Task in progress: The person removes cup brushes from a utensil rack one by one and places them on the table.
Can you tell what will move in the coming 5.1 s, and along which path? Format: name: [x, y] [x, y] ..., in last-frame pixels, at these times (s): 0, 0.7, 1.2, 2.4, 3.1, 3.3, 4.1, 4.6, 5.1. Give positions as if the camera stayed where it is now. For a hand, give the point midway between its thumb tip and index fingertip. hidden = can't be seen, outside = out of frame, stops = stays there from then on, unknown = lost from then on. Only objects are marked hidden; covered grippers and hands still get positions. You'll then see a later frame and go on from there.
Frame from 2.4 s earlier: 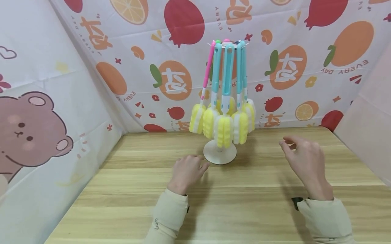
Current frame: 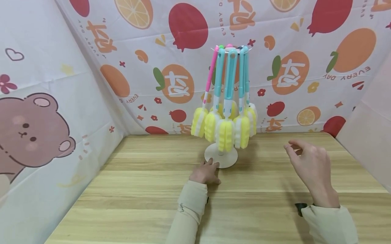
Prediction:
right hand: [279, 145] [276, 144] [275, 139] [266, 125] [254, 115] [252, 113] [234, 106] stops

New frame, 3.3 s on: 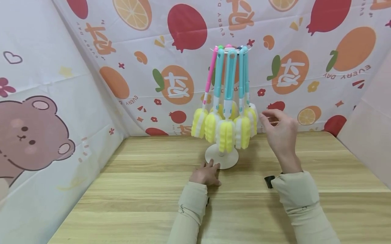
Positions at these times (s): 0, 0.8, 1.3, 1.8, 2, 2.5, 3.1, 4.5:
yellow sponge brush with blue handle: [241, 106] [241, 106] [241, 106] [241, 107] [241, 107] [245, 106] [251, 107] [264, 122]
right hand: [253, 113] [234, 106] [232, 105] [233, 105] [232, 105] [235, 105] [241, 107] [254, 123]

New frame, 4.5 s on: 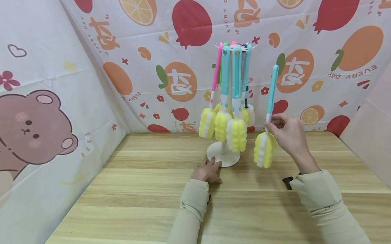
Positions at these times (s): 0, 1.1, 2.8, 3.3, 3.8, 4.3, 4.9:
yellow sponge brush with blue handle: [268, 121] [272, 124] [286, 129] [289, 132] [292, 134] [295, 137] [298, 142]
right hand: [258, 121] [262, 124] [276, 128] [278, 131] [282, 133] [285, 137] [290, 143]

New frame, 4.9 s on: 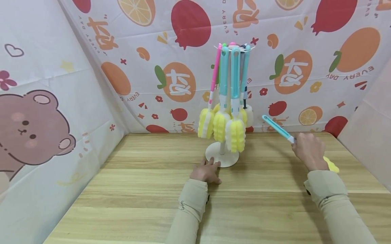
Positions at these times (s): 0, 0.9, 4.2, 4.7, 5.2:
yellow sponge brush with blue handle: [296, 142] [301, 152] [301, 159] stops
right hand: [288, 144] [292, 153] [290, 158] [284, 143] [279, 132]

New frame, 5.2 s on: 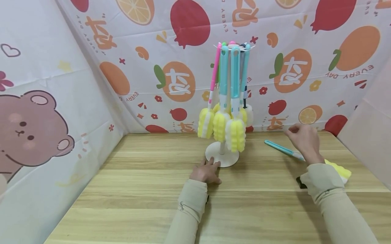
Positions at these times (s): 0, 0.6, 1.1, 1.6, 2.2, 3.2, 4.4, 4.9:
right hand: [279, 131] [272, 123] [267, 120] [264, 118] [259, 115] [246, 113] [232, 107] [229, 105]

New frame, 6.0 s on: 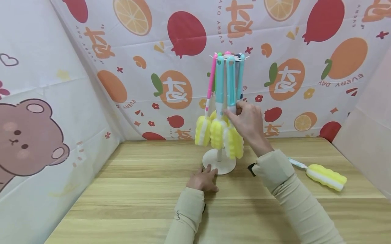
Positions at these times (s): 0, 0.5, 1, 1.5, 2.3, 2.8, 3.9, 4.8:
yellow sponge brush with blue handle: [232, 113] [237, 111] [235, 112] [238, 112] [239, 112] [242, 115] [249, 115] [255, 117]
right hand: [219, 110] [223, 112] [222, 113] [225, 112] [226, 111] [228, 114] [236, 115] [243, 116]

